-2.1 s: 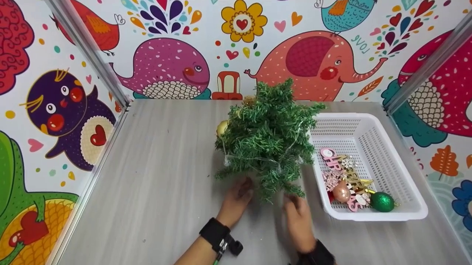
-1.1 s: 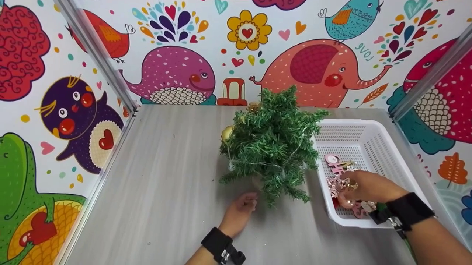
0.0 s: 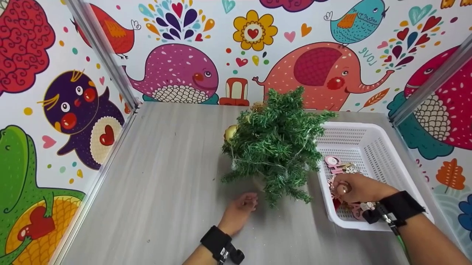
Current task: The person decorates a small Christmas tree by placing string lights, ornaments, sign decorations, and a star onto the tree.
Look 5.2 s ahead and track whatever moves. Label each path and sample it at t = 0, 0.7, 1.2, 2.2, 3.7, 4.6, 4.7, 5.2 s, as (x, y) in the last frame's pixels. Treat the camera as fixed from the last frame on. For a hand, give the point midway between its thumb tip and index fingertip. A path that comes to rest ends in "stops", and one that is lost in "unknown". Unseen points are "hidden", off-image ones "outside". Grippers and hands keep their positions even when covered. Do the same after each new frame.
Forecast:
rose-gold ball ornament: (343, 188) (357, 175) (342, 209) (279, 221) hidden hidden hidden (289, 197)
left hand: (256, 202) (257, 203) (281, 219) (280, 210) (297, 184) (292, 182) (292, 184) (289, 185)
right hand: (338, 199) (344, 178) (321, 210) (269, 235) (308, 185) (301, 189) (300, 192) (305, 191)

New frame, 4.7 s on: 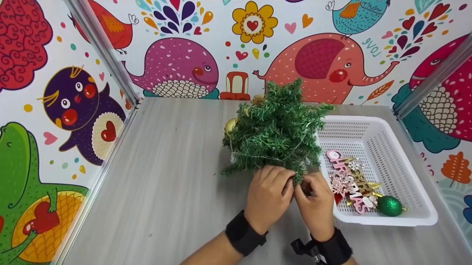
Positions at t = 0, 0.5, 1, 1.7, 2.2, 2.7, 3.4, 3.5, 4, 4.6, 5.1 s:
pink glitter snowflake ornament: (341, 183) (341, 183) (341, 183) (336, 182) (335, 177) (334, 169) (327, 181) (313, 192) (273, 208) (273, 206) (279, 225)
left hand: (291, 178) (288, 180) (260, 190) (251, 193) (250, 193) (249, 194) (261, 200) (268, 204) (269, 204) (260, 202) (264, 207)
right hand: (300, 186) (304, 186) (343, 160) (330, 188) (330, 185) (333, 173) (319, 178) (304, 190) (277, 208) (303, 193) (276, 205)

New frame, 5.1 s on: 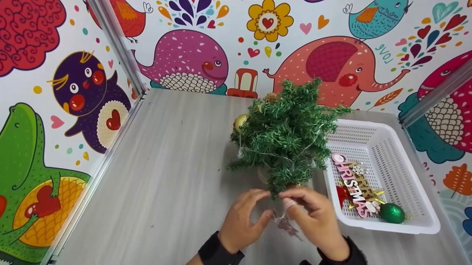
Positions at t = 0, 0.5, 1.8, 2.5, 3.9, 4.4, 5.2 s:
pink glitter snowflake ornament: (287, 224) hidden hidden hidden (260, 177) stops
left hand: (271, 205) (265, 200) (254, 145) (263, 150) (257, 157) (240, 177) (243, 192)
right hand: (284, 204) (272, 202) (264, 151) (271, 156) (288, 171) (391, 169) (382, 191)

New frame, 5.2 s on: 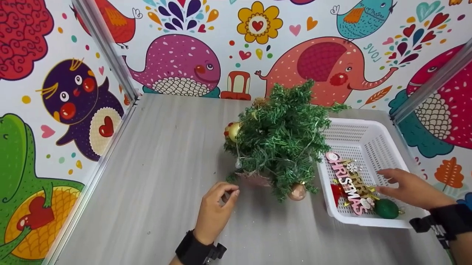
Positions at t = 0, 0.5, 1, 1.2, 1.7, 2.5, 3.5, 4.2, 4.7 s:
green glitter ball ornament: (386, 209) (388, 209) (383, 206) (379, 203) (384, 191) (345, 187) (298, 201) (288, 218) (288, 202)
left hand: (239, 194) (238, 194) (237, 193) (238, 194) (238, 195) (250, 199) (277, 214) (287, 206) (294, 188)
right hand: (376, 187) (372, 208) (374, 216) (372, 213) (371, 201) (332, 184) (288, 199) (282, 212) (296, 191)

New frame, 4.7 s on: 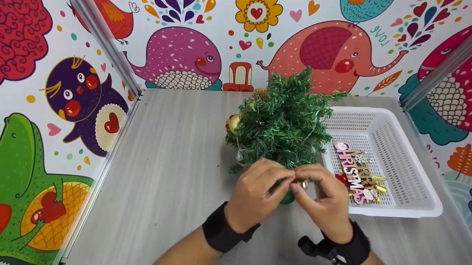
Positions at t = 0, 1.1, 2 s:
green glitter ball ornament: (284, 194) hidden (280, 161)
right hand: (295, 183) (296, 140) (312, 150)

